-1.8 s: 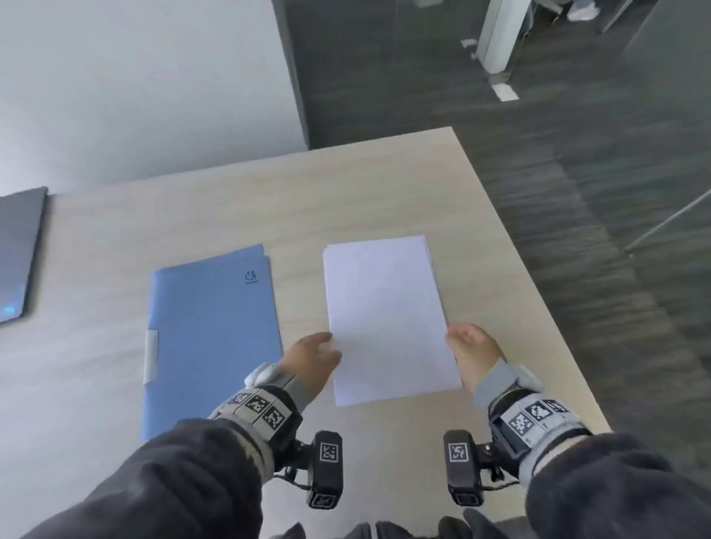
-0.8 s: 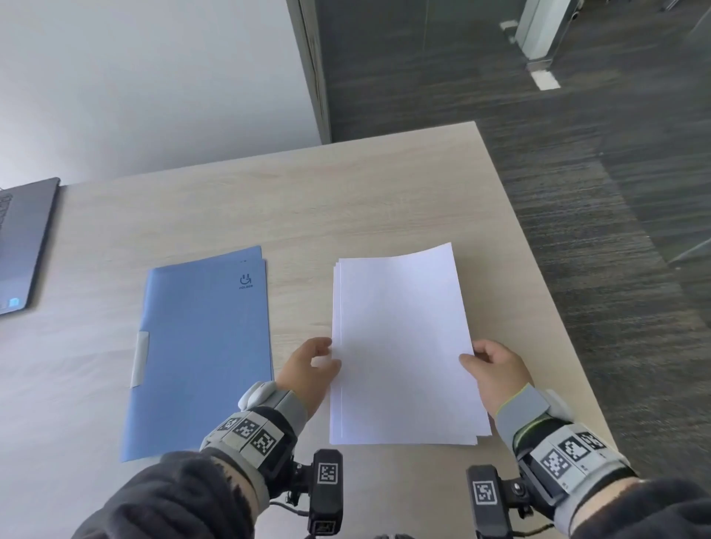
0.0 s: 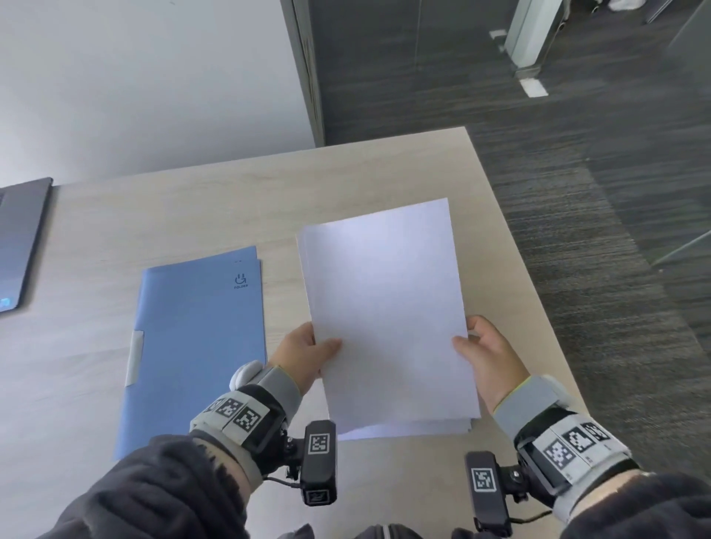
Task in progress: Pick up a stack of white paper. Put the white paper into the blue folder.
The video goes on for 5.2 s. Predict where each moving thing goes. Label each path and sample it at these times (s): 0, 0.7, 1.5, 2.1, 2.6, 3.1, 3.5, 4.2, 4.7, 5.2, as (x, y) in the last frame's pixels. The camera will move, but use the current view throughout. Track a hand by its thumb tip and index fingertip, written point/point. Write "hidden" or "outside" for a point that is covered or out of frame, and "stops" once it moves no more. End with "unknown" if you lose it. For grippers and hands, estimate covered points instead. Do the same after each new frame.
stack of white paper: (389, 317) (401, 308) (393, 300) (284, 342) (214, 342) (215, 341) (219, 343) (220, 346) (225, 337) (307, 299)
blue folder: (197, 350) (197, 350) (197, 350) (197, 350) (197, 350) (197, 350) (194, 355) (190, 375) (184, 362) (227, 352)
left hand: (341, 342)/(339, 329) (330, 340)/(343, 332) (324, 350)/(340, 346) (217, 373)/(232, 374) (154, 381)/(163, 382) (124, 364)/(123, 355) (140, 370)/(129, 355) (74, 363)/(78, 351) (145, 419)/(150, 371) (163, 450)/(158, 381)
right hand: (450, 342)/(446, 330) (445, 341)/(439, 342) (444, 340)/(436, 338) (335, 356)/(323, 345) (263, 353)/(253, 345) (248, 355)/(243, 348) (253, 355)/(248, 348) (254, 356)/(250, 350) (258, 351)/(252, 344) (327, 331)/(328, 325)

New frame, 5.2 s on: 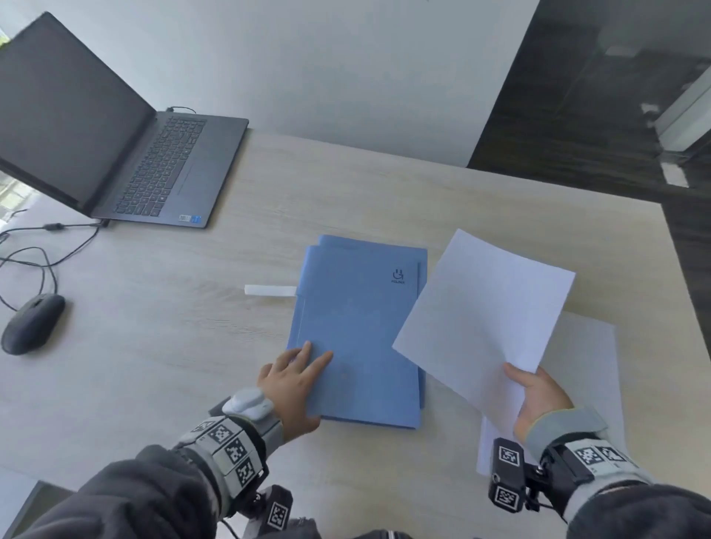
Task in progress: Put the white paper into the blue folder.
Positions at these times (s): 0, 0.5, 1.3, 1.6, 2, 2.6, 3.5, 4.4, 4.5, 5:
stack of white paper: (489, 325) (420, 329) (355, 329) (353, 330) (354, 332) hidden hidden hidden hidden hidden
blue folder: (358, 336) (324, 332) (295, 324) (301, 316) (307, 317) (358, 331) (372, 348) (349, 345) (348, 340) (320, 338)
left hand: (322, 414)/(329, 346) (268, 389)/(261, 390) (263, 391)/(264, 406) (261, 386)/(273, 381) (277, 396)/(281, 380) (299, 357)/(285, 340) (282, 334)/(278, 321) (280, 336)/(275, 336) (278, 332)/(279, 329) (274, 347)/(271, 326)
right hand: (501, 364)/(502, 359) (451, 359)/(447, 348) (386, 350)/(382, 341) (384, 343)/(382, 339) (415, 336)/(410, 346) (423, 355)/(418, 362) (418, 358)/(407, 340) (399, 347)/(385, 331) (395, 345)/(381, 328) (373, 346)/(360, 330)

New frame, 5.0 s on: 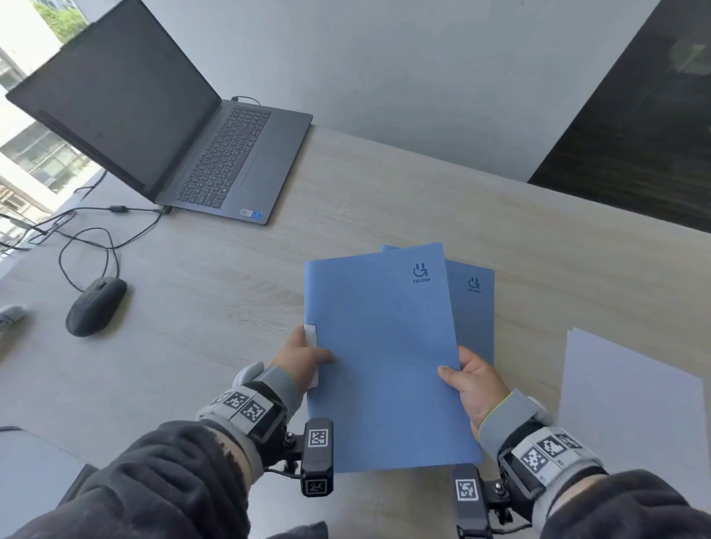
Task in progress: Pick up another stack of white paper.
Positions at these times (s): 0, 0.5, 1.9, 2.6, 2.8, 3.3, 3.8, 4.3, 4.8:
stack of white paper: (633, 420) (633, 420) (641, 460) outside outside outside outside outside outside
blue folder: (384, 358) (320, 340) (300, 318) stops
left hand: (337, 362)/(330, 337) (280, 363)/(266, 325) (591, 501)/(596, 434) outside outside outside outside/(699, 444) (705, 483)/(709, 462) outside/(707, 428)
right hand: (438, 372)/(428, 354) (439, 365)/(435, 359) outside outside outside outside outside outside outside

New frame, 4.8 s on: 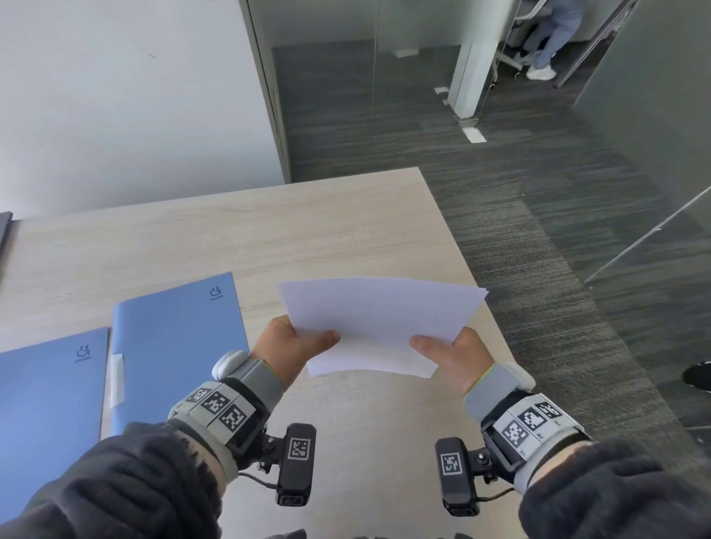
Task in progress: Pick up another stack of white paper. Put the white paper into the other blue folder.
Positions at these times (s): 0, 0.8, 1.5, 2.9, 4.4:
stack of white paper: (378, 325) (382, 311) (376, 321) (199, 349) (211, 344)
blue folder: (178, 361) (178, 361) (178, 361) (178, 361) (162, 368)
left hand: (337, 334)/(332, 319) (341, 319)/(339, 304) (340, 324)/(338, 307) (113, 403)/(99, 386) (155, 440)/(139, 377)
right hand: (410, 340)/(410, 332) (418, 319)/(419, 311) (463, 262)/(444, 270) (245, 366)/(240, 361) (251, 359)/(243, 354)

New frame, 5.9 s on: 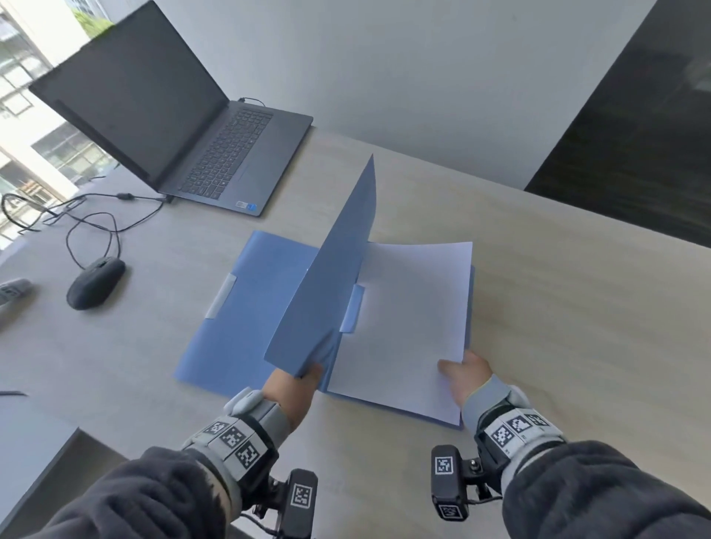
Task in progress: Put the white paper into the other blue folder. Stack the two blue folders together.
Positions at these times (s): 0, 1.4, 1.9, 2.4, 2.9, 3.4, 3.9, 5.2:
blue folder: (344, 311) (411, 338) (442, 370) (488, 392) (490, 412) (448, 390) (328, 350) (439, 354)
left hand: (316, 364)/(308, 385) (359, 343)/(350, 331) (380, 378)/(387, 363) (407, 347)/(396, 330) (417, 365)/(398, 344) (400, 366)/(381, 355) (277, 364)/(268, 329) (380, 366)/(375, 354)
right hand: (442, 367)/(435, 357) (477, 385)/(469, 384) (500, 399)/(489, 390) (539, 422)/(530, 403) (548, 440)/(536, 420) (498, 411)/(490, 394) (367, 364)/(361, 354) (490, 393)/(501, 378)

